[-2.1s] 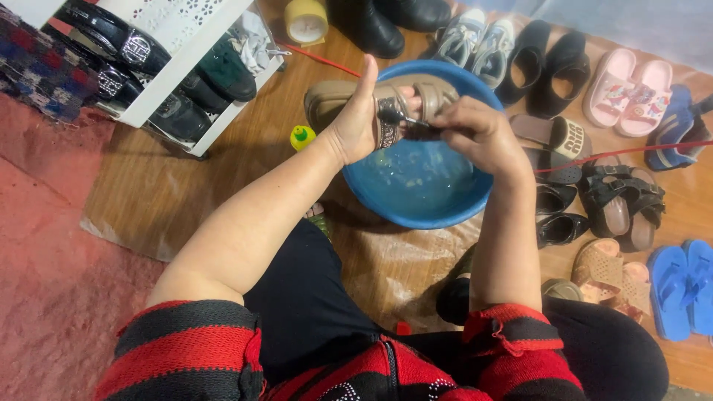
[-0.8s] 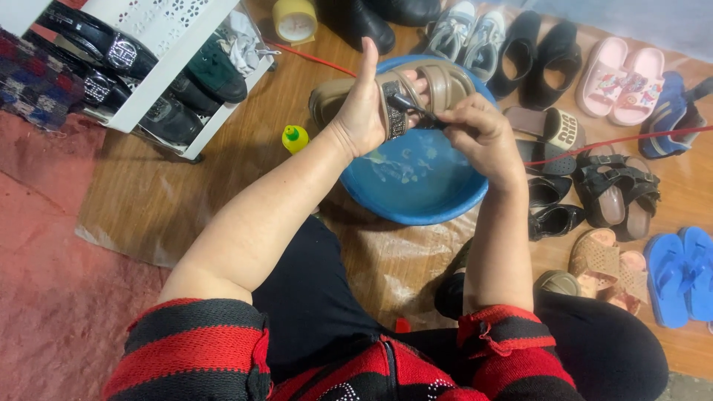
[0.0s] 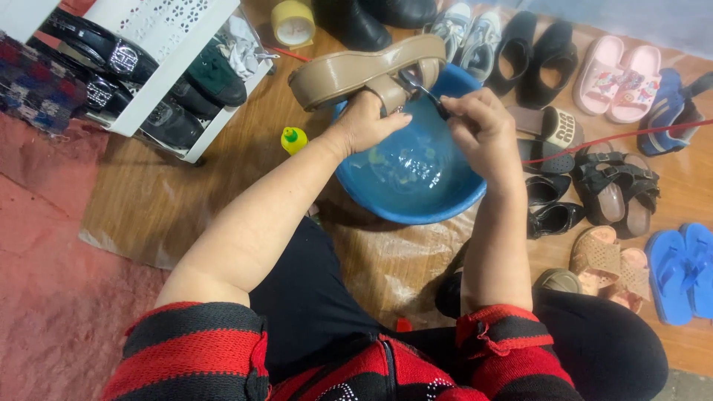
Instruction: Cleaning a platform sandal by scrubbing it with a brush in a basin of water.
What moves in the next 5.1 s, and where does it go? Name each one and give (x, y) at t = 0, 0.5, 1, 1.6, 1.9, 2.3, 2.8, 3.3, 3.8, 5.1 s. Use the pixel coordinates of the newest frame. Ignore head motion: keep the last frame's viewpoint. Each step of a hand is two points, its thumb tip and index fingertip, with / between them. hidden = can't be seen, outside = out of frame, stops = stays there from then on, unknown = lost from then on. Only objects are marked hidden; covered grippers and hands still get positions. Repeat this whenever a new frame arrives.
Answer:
tan platform sandal: (370, 71) (368, 68) (365, 62) (361, 76) (349, 74) (351, 81) (356, 87) (360, 96) (360, 101) (350, 87)
small black brush: (427, 94) (427, 87) (416, 94) (438, 180) (423, 171) (449, 92) (445, 90) (436, 95) (427, 108) (449, 90)
left hand: (405, 120)/(408, 103) (407, 108)/(406, 91) (372, 63)/(379, 29) (359, 63)/(369, 44) (367, 79)/(375, 61) (394, 120)/(401, 97) (397, 125)/(405, 101) (391, 102)/(393, 80) (365, 75)/(374, 69) (382, 78)/(385, 69)
right hand: (454, 118)/(445, 104) (450, 118)/(444, 101) (442, 123)/(435, 107) (452, 188)/(447, 183) (451, 182)/(437, 174) (473, 131)/(462, 104) (466, 127)/(455, 103) (467, 124)/(451, 105) (454, 137)/(444, 119) (472, 124)/(463, 104)

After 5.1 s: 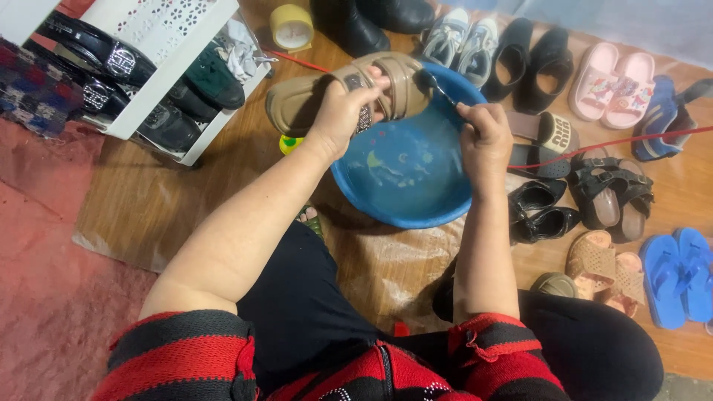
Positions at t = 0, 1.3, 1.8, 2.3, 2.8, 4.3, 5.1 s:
tan platform sandal: (349, 94) (350, 83) (356, 76) (357, 93) (351, 80) (363, 96) (358, 94)
small black brush: (447, 97) (438, 99) (428, 103) (450, 94) (427, 96) (387, 122) (422, 106)
left hand: (380, 85)/(383, 76) (353, 71)/(357, 55) (335, 62)/(345, 56) (358, 72)/(358, 73) (407, 122)/(388, 139) (387, 131)/(393, 132) (398, 132)/(390, 129)
right hand: (470, 130)/(461, 110) (456, 131)/(449, 114) (441, 139)/(438, 119) (455, 129)/(455, 110) (450, 127)/(439, 107) (411, 142)/(400, 130) (439, 136)/(433, 118)

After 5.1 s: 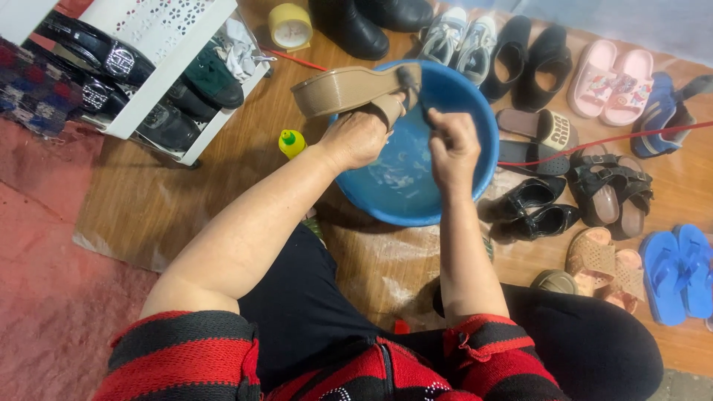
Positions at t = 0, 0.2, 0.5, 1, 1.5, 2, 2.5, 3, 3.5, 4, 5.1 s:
tan platform sandal: (356, 90) (353, 92) (365, 93) (356, 89) (352, 90) (350, 87) (355, 87) (345, 82) stops
small black brush: (421, 102) (392, 111) (382, 115) (439, 96) (385, 113) (439, 98) (435, 94) (430, 96) (425, 98) (428, 98) (416, 111)
left hand: (397, 129)/(389, 126) (383, 128)/(384, 124) (392, 132)/(391, 134) (398, 126)/(384, 133) (389, 118)/(387, 118) (384, 126)/(397, 94) (390, 127)/(404, 108) (389, 118)/(397, 101) (383, 99)/(391, 87) (387, 110)/(393, 99) (334, 50)/(354, 59)
right hand: (438, 132)/(432, 114) (416, 140)/(404, 121) (409, 139)/(395, 122) (454, 131)/(448, 111) (409, 141)/(396, 123) (453, 131)/(448, 112) (446, 130)/(442, 108) (442, 130)/(439, 109) (443, 128)/(436, 111) (448, 128)/(440, 109) (440, 140)/(432, 122)

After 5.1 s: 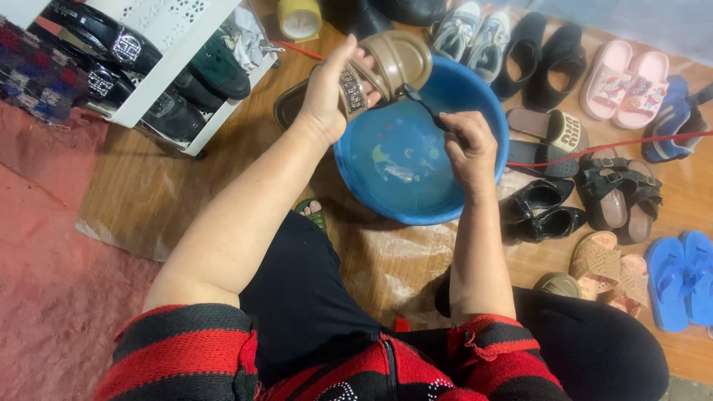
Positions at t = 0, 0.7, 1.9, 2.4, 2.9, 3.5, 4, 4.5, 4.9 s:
tan platform sandal: (354, 80) (347, 87) (358, 91) (362, 103) (381, 95) (408, 99) (509, 110) (506, 101) (487, 100)
small black brush: (427, 108) (445, 100) (439, 109) (409, 88) (376, 116) (421, 96) (367, 143) (394, 166) (413, 97)
left hand: (346, 43)/(365, 53) (366, 63)/(379, 73) (366, 52)/(384, 72) (400, 85)/(398, 87) (414, 102)/(415, 93) (432, 112)/(412, 110) (356, 164)/(352, 167) (374, 167)/(374, 170) (381, 114)/(396, 92)
right hand: (449, 138)/(442, 120) (465, 132)/(458, 113) (452, 134)/(448, 117) (424, 135)/(422, 107) (451, 119)/(448, 104) (428, 148)/(424, 147) (518, 130)/(519, 113) (518, 129)/(512, 109) (514, 138)/(500, 122)

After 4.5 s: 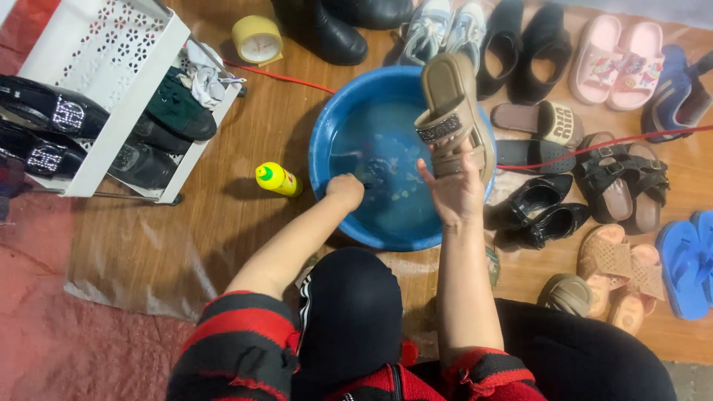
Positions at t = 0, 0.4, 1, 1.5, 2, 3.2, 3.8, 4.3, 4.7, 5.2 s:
tan platform sandal: (455, 118) (438, 118) (427, 110) (422, 113) (409, 122) (410, 127) (403, 126) (405, 123) (420, 123) (410, 127)
small black brush: (367, 186) (357, 128) (370, 84) (366, 75) (370, 100) (357, 87) (362, 91) (380, 118) (403, 123) (342, 78)
left hand: (346, 190)/(348, 193) (326, 150)/(340, 125) (346, 112)/(351, 96) (344, 104)/(345, 85) (348, 117)/(353, 109) (331, 113)/(336, 95) (329, 106)/(333, 92) (354, 127)/(349, 123) (362, 133)/(364, 129) (315, 99)/(313, 94)
right hand: (469, 147)/(464, 124) (471, 153)/(455, 137) (469, 153)/(445, 140) (469, 154)/(441, 143) (463, 154)/(430, 145) (469, 162)/(435, 148) (466, 164)/(421, 141) (450, 163)/(421, 144) (414, 170)/(414, 148) (415, 170)/(416, 149)

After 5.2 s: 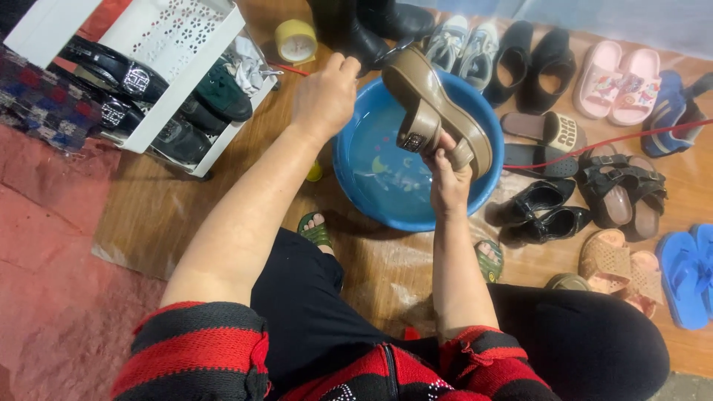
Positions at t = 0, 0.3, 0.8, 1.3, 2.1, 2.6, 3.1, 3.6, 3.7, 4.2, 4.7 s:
tan platform sandal: (437, 111) (442, 111) (446, 111) (443, 110) (451, 111) (450, 111) (451, 108) (451, 100) (458, 97) (446, 98) (444, 107)
small black brush: (380, 59) (421, 102) (411, 89) (394, 71) (435, 113) (465, 167) (418, 90) (382, 69) (389, 91) (401, 74) (407, 66)
left hand: (353, 77)/(352, 72) (388, 110)/(385, 114) (380, 107)/(383, 101) (368, 95)/(367, 87) (401, 128)/(403, 126) (428, 169)/(435, 160) (388, 110)/(388, 106) (364, 99)/(365, 95) (373, 114)/(374, 106) (386, 104)/(387, 98) (383, 98)/(383, 84)
right hand: (438, 152)/(440, 134) (440, 149)/(447, 131) (442, 149)/(450, 131) (435, 151)/(441, 131) (438, 147)/(452, 126) (436, 147)/(451, 126) (441, 146)/(454, 125) (466, 152)/(467, 127) (478, 148)/(483, 126) (473, 145)/(469, 126) (458, 141)/(446, 126)

